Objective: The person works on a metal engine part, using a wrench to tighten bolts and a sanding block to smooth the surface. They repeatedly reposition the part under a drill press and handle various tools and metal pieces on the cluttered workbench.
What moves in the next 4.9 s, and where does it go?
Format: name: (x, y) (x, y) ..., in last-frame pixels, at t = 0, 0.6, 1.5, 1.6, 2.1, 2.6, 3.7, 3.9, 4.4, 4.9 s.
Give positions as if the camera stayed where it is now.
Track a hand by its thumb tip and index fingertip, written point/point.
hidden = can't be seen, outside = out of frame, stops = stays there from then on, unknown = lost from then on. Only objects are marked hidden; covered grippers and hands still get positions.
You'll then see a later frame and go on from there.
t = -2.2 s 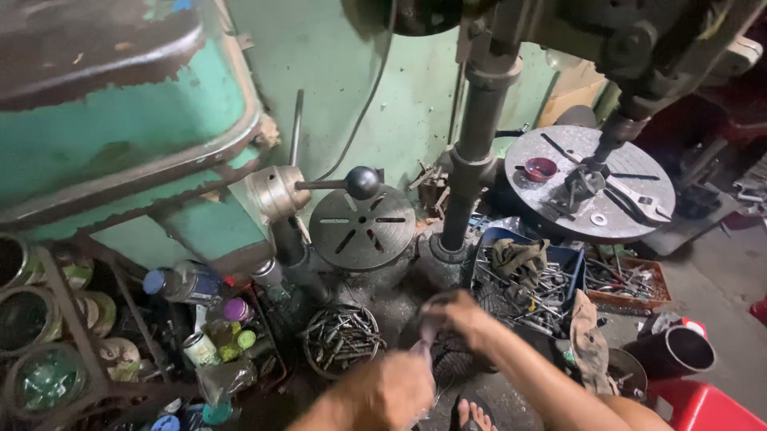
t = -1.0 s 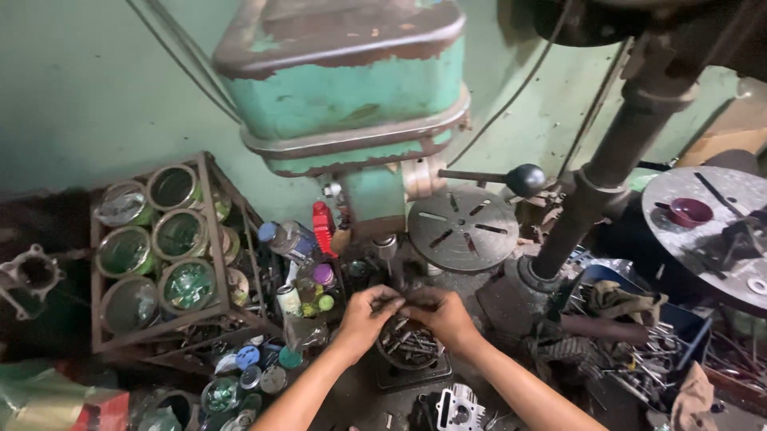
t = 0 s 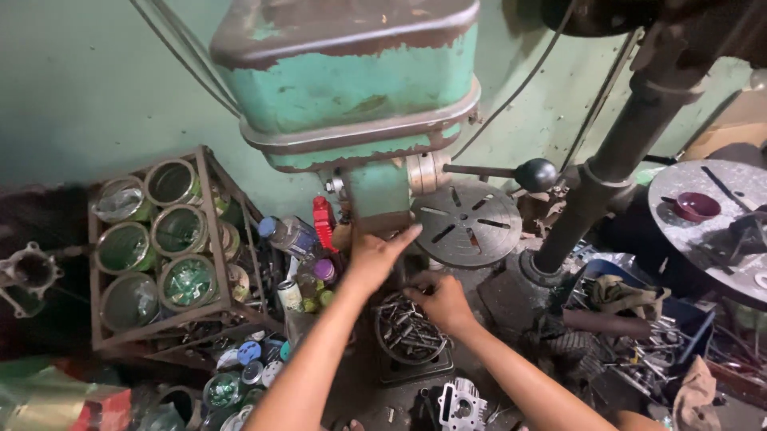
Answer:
small sandpaper strip: (405, 285) (401, 276) (400, 275) (399, 280) (395, 283) (394, 280) (394, 279) (395, 279) (397, 278) (391, 261)
left hand: (409, 226)/(398, 217) (397, 285)/(399, 257) (398, 278)/(391, 249) (394, 288)/(394, 272) (390, 282)/(392, 279) (388, 280)/(392, 277) (388, 278)/(390, 274) (389, 278)/(392, 275) (388, 278)/(395, 271) (380, 261)/(378, 243)
right hand: (409, 292)/(411, 284) (405, 287)/(414, 282) (403, 285)/(408, 275) (403, 285)/(408, 275) (400, 283)/(404, 278) (400, 280)/(403, 277) (400, 280)/(403, 274) (401, 281)/(403, 274) (405, 280)/(403, 267) (422, 262)/(421, 239)

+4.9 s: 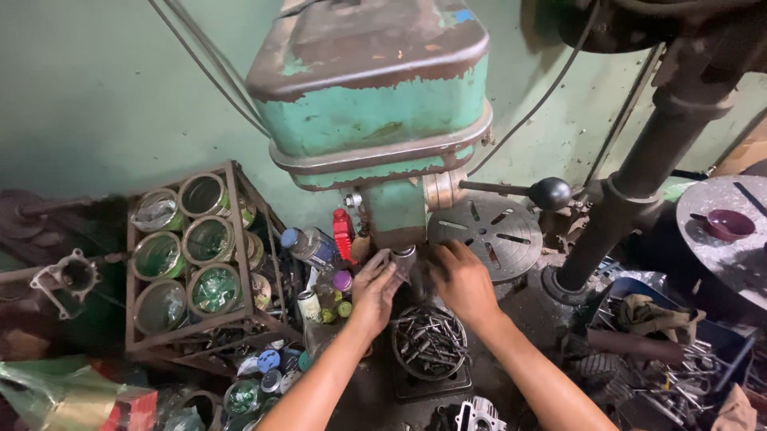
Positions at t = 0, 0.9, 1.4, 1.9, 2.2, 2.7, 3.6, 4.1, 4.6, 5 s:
aluminium engine cylinder head: (477, 418) (477, 418) (477, 418) (477, 418) (477, 418) (477, 418) (472, 417) (424, 367) (405, 364) (413, 387)
small sandpaper strip: (404, 268) (416, 284) (419, 280) (425, 273) (427, 274) (411, 279) hidden hidden hidden hidden
left hand: (393, 268)/(392, 250) (414, 289)/(403, 275) (409, 279)/(407, 275) (353, 235)/(344, 223) (328, 172)/(329, 164) (390, 284)/(387, 257) (390, 301)/(384, 265) (411, 343)/(410, 347) (380, 343)/(412, 350) (382, 365)/(405, 367)
right hand: (434, 270)/(433, 246) (440, 266)/(442, 260) (440, 269)/(442, 260) (449, 269)/(452, 260) (452, 265)/(454, 256) (433, 273)/(445, 267) (460, 417)/(500, 400) (448, 354)/(450, 347) (443, 388)/(435, 378) (452, 425)/(446, 418)

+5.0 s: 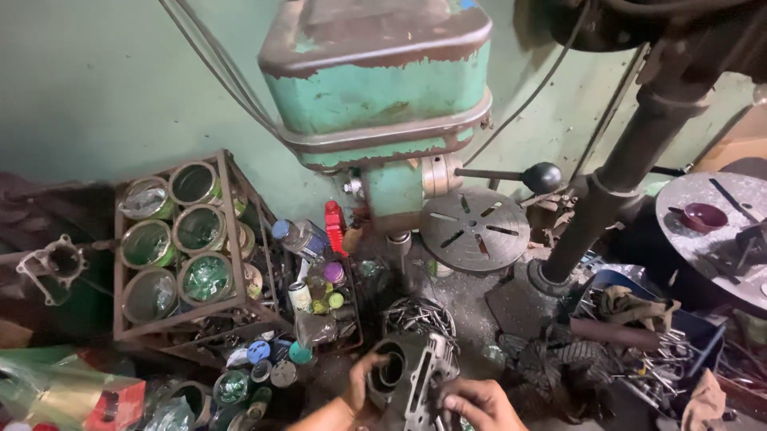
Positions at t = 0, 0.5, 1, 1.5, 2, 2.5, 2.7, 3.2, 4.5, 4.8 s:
aluminium engine cylinder head: (410, 377) (414, 379) (388, 341) (419, 342) (409, 313) (408, 302) (408, 299) (408, 297) (408, 291) (406, 288)
left hand: (379, 356)/(401, 358) (384, 372)/(397, 367) (377, 334)/(370, 318) (398, 315)/(388, 309) (383, 289)/(403, 294) (383, 281)/(401, 286) (383, 280)/(399, 283) (381, 276)/(399, 279) (378, 270)/(392, 269) (378, 268)/(391, 265)
right hand: (448, 413)/(443, 406) (453, 405)/(445, 406) (467, 350)/(453, 356) (455, 315)/(431, 327) (437, 285)/(421, 300) (438, 274)/(432, 295) (439, 271)/(437, 293) (438, 268)/(431, 283) (440, 261)/(428, 264) (439, 260)/(426, 263)

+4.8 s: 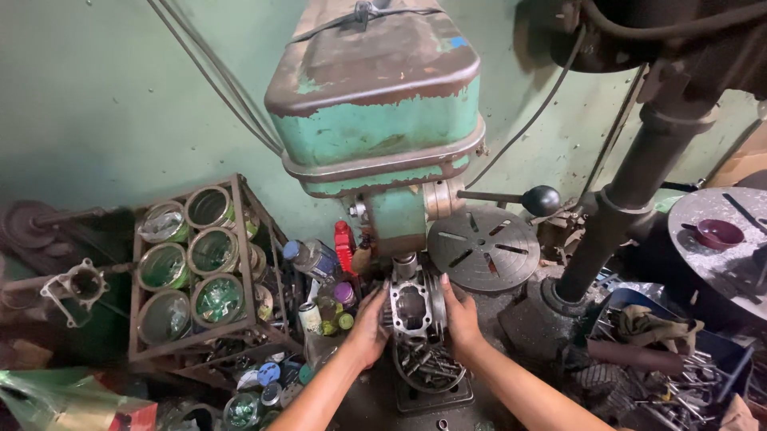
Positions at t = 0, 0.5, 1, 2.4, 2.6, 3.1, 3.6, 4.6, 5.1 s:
aluminium engine cylinder head: (413, 306) (413, 311) (422, 346) (448, 374) (450, 374) (447, 373) (447, 368) (479, 417) (478, 416)
left hand: (385, 286)/(398, 283) (386, 290)/(397, 286) (397, 326)/(390, 319) (413, 359)/(451, 364) (416, 356)/(454, 366) (422, 359)/(453, 354) (423, 357)/(440, 348) outside/(472, 389) outside/(475, 392)
right hand: (446, 278)/(433, 281) (447, 288)/(434, 291) (453, 325)/(442, 332) (486, 406)/(476, 402) (485, 408)/(476, 400) (486, 388)/(477, 385) (483, 374)/(476, 375) (483, 430)/(489, 394) (478, 430)/(489, 401)

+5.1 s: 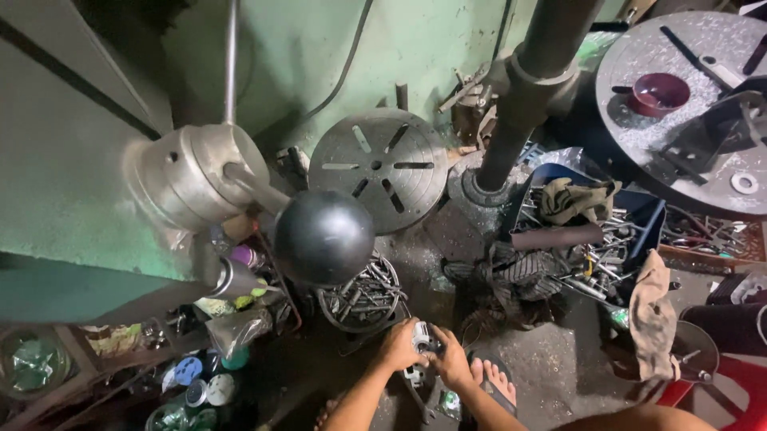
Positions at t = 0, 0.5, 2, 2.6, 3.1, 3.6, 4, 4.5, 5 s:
aluminium engine cylinder head: (423, 342) (421, 344) (479, 322) (472, 350) (524, 385) (537, 372) (530, 365) outside outside
left hand: (427, 364)/(417, 319) (425, 361)/(420, 326) outside outside (460, 405)/(474, 362) (466, 339)/(474, 318) (468, 323)/(478, 293) outside/(600, 423) outside
right hand: (426, 356)/(433, 324) (423, 354)/(431, 326) (529, 315)/(495, 287) (524, 330)/(476, 312) (579, 372)/(508, 338) (636, 412)/(578, 344) (658, 419)/(590, 343) outside/(632, 377) outside/(599, 375)

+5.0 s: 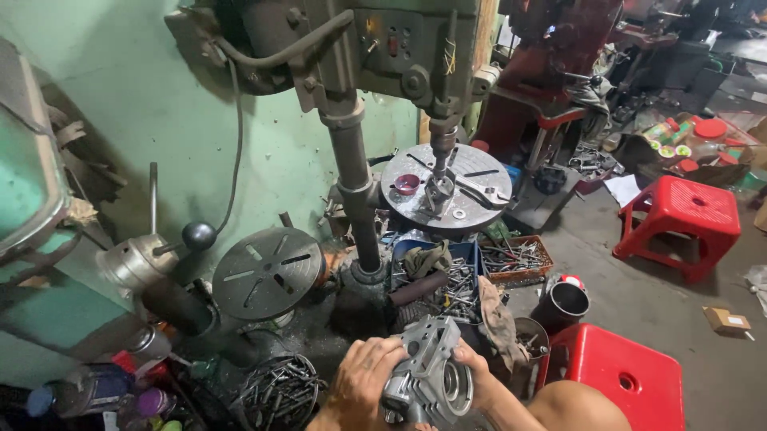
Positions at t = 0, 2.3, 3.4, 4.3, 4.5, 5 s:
aluminium engine cylinder head: (425, 374) (452, 330) (343, 260) (324, 313) (343, 312) (401, 305)
steel wrench: hidden hidden (368, 397) hidden hidden (470, 346)
left hand: (423, 417)/(401, 346) (412, 302)/(422, 296) (308, 259)/(327, 255) (289, 310)/(310, 301) (312, 304)/(337, 297) (372, 285)/(407, 286)
right hand: (458, 351)/(425, 331) (488, 341)/(470, 329) (399, 363)/(398, 358) outside/(324, 420) unknown

